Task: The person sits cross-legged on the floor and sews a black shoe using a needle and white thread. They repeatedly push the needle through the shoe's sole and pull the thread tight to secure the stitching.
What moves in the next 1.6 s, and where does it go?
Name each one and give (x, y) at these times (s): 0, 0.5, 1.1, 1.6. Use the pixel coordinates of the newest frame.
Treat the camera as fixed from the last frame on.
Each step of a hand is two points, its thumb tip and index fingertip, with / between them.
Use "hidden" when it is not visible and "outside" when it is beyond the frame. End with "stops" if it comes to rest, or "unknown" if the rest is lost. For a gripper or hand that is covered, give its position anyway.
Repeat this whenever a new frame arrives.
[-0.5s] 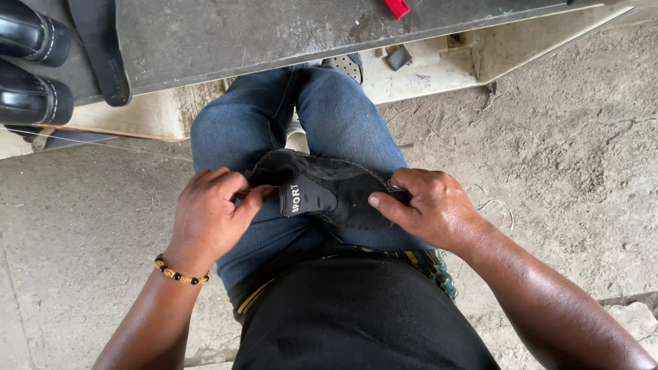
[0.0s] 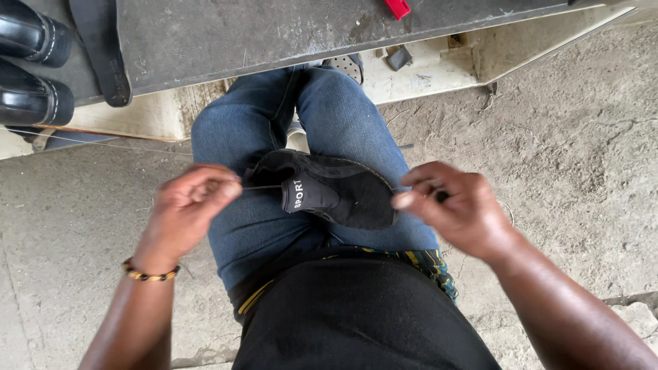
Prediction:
black sport shoe: (329, 189) (327, 187) (314, 170) (314, 172)
white thread: (259, 187) (215, 176) stops
dark-handled sewing awl: (438, 194) (418, 211) (425, 221) (425, 223)
left hand: (239, 192)/(240, 193) (301, 196)/(281, 215) (297, 222)/(305, 212) (295, 221)/(301, 215)
right hand: (398, 201)/(405, 192) (391, 225)/(395, 205) (386, 221)/(395, 197) (384, 220)/(391, 194)

